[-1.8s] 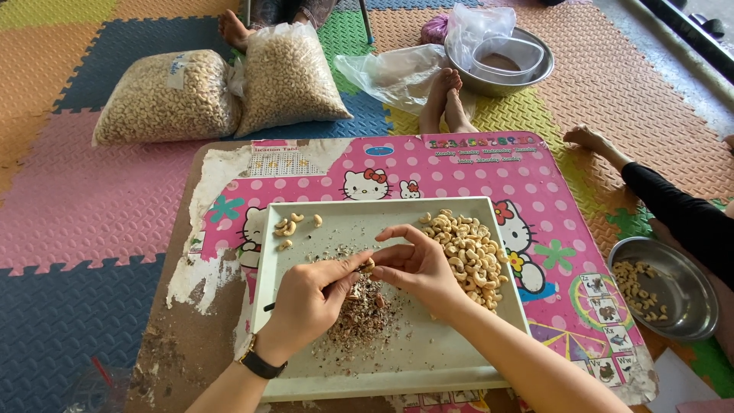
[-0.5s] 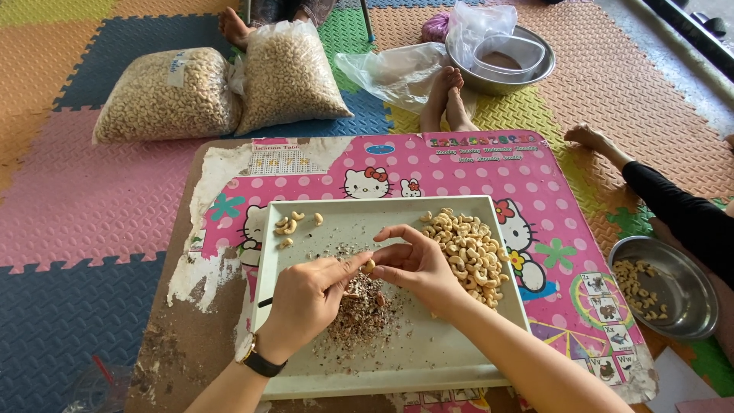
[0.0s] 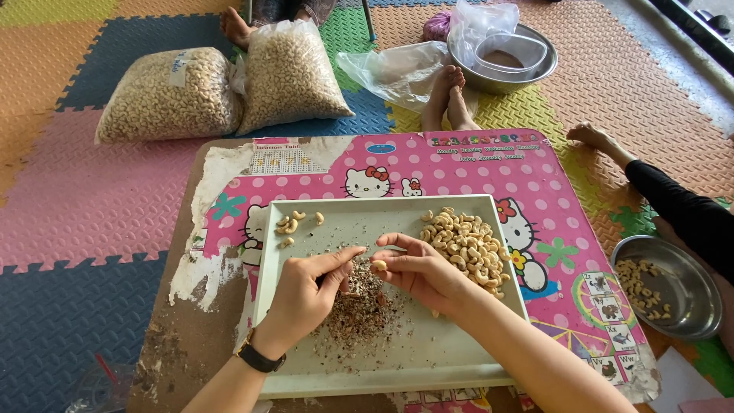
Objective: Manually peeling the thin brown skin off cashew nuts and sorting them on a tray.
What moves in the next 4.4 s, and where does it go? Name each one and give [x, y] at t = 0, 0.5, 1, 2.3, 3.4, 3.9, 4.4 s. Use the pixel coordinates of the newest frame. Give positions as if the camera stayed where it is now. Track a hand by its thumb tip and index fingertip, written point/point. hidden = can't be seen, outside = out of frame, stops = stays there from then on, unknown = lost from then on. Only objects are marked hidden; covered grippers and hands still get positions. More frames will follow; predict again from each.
small black-handled knife: [314, 282] [295, 273] [268, 255] [309, 272] stops
cashew nut: [319, 218] [319, 218] [319, 218] [357, 243] [362, 246] stops
left hand: [345, 273]/[364, 250] [337, 262]/[323, 277] [299, 235]/[302, 246] [341, 262]/[353, 224] [333, 262]/[358, 230] [338, 262]/[362, 229] [340, 264]/[361, 231]
right hand: [390, 259]/[381, 241] [420, 239]/[415, 242] [370, 225]/[359, 222] [369, 246]/[359, 239] [373, 247]/[363, 242] [374, 249]/[371, 246] [373, 249]/[368, 246]

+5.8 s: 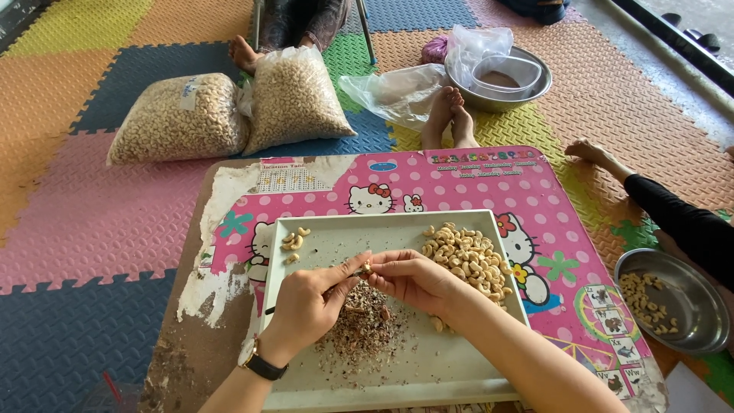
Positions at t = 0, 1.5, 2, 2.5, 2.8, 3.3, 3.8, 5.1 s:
small black-handled knife: [315, 291] [309, 291] [305, 292] [264, 270] [250, 275] [276, 280] [309, 286] [312, 293]
cashew nut: [292, 257] [292, 257] [292, 257] [302, 257] [308, 258] [317, 258] [367, 267] [366, 263]
left hand: [351, 282]/[369, 255] [350, 283]/[352, 266] [341, 284]/[335, 287] [304, 243]/[304, 238] [282, 252]/[286, 245] [312, 264]/[316, 255] [342, 272]/[352, 239] [340, 280]/[363, 247]
right hand: [380, 269]/[368, 264] [372, 274]/[364, 264] [370, 277]/[365, 269] [378, 264]/[375, 263] [448, 254]/[451, 246] [368, 261]/[361, 255] [380, 267]/[367, 258] [375, 270]/[370, 261]

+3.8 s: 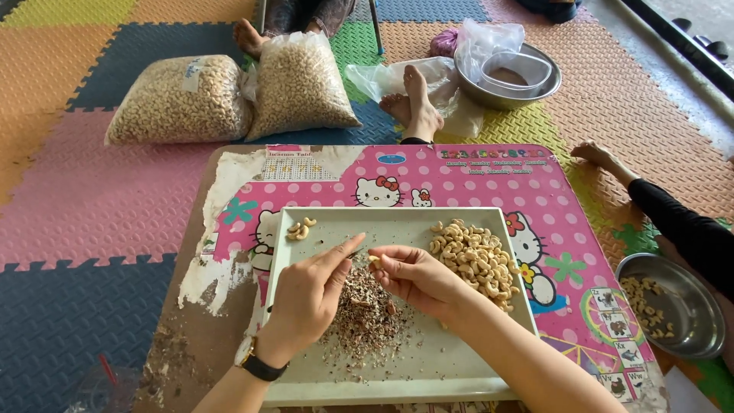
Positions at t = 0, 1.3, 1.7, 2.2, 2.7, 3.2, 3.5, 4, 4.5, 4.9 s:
small black-handled knife: [318, 278] [320, 285] [315, 284] [324, 278] [267, 261] [295, 254] [327, 268] [327, 280] [333, 288] [334, 292]
cashew nut: [303, 233] [303, 233] [303, 233] [303, 233] [335, 245] [363, 256] [379, 262] [375, 264] [383, 265] [383, 268]
left hand: [351, 265]/[362, 231] [347, 273]/[372, 240] [345, 267]/[368, 238] [352, 269]/[365, 239] [307, 242]/[304, 231] [330, 245]/[334, 239] [366, 263]/[364, 263] [371, 276]/[374, 260] [366, 280]/[380, 238] [370, 287]/[389, 245]
right hand: [387, 261]/[374, 252] [383, 264]/[377, 255] [379, 269]/[372, 255] [379, 273]/[383, 258] [466, 264]/[461, 262] [382, 245]/[368, 236] [389, 254]/[377, 251] [389, 265]/[374, 257] [394, 258]/[385, 259] [394, 263]/[386, 263]

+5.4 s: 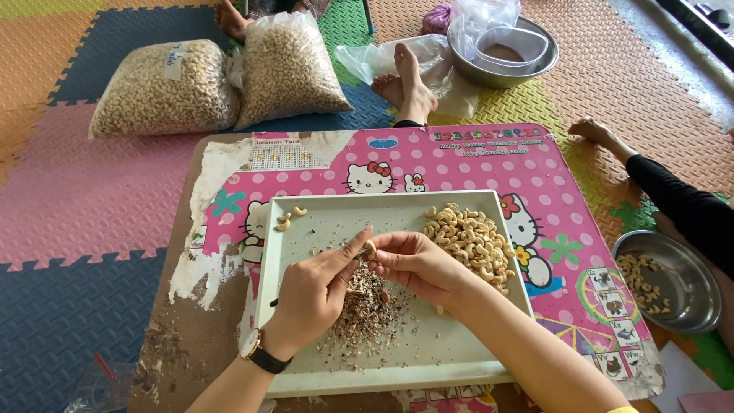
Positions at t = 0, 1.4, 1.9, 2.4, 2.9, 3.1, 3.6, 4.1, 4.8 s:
right hand: [383, 256]/[370, 245] [374, 259]/[365, 242] [371, 261]/[364, 243] [372, 263]/[365, 246] [369, 264]/[368, 245] [371, 263]/[369, 247] [375, 260]/[369, 246] [386, 250]/[377, 238] [386, 251]/[383, 245]

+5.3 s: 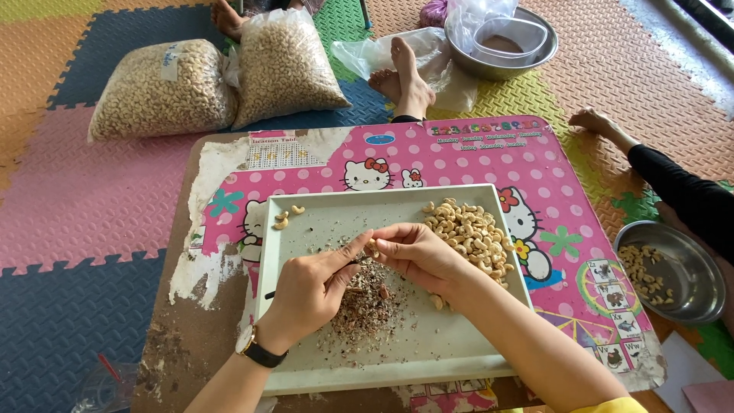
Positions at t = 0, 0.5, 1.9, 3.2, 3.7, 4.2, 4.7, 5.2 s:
left hand: [353, 269]/[371, 230] [351, 271]/[374, 230] [346, 256]/[365, 241] [348, 272]/[364, 222] [340, 261]/[361, 221] [339, 254]/[359, 223] [351, 270]/[365, 223] [341, 259]/[358, 223]
right hand: [383, 244]/[375, 237] [383, 246]/[377, 240] [380, 246]/[366, 235] [376, 260]/[378, 245] [372, 259]/[383, 258] [370, 259]/[381, 257] stops

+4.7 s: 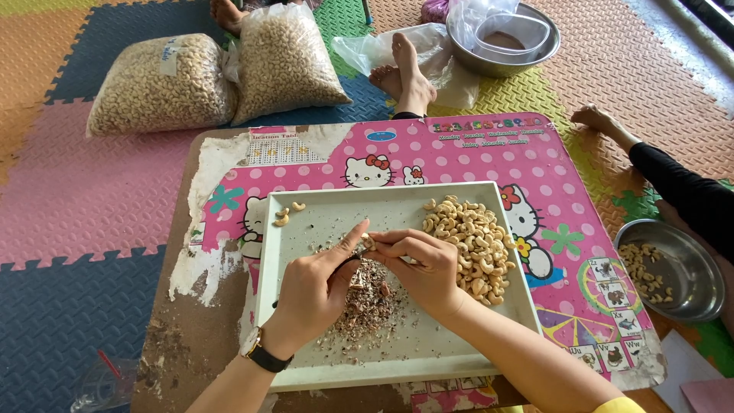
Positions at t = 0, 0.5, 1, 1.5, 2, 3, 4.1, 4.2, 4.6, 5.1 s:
cashew nut: [368, 241] [365, 242] [365, 241] [374, 231] [377, 250] [377, 250] [380, 252] [378, 251] [375, 237] [368, 242]
left hand: [351, 267]/[365, 220] [341, 256]/[358, 220] [344, 259]/[359, 219] [353, 264]/[362, 222] [360, 272]/[377, 227] [352, 265]/[374, 228] [351, 259]/[376, 231] [359, 262]/[376, 231] [353, 265]/[362, 222] [350, 267]/[361, 225]
right hand: [373, 256]/[382, 253] [369, 256]/[376, 255] [368, 255]/[378, 255] [381, 231]/[373, 220] [383, 242]/[376, 235] [381, 241]/[381, 240] [385, 242]/[386, 243] [385, 241]/[384, 239] [377, 248]/[378, 206] [375, 258]/[395, 231]

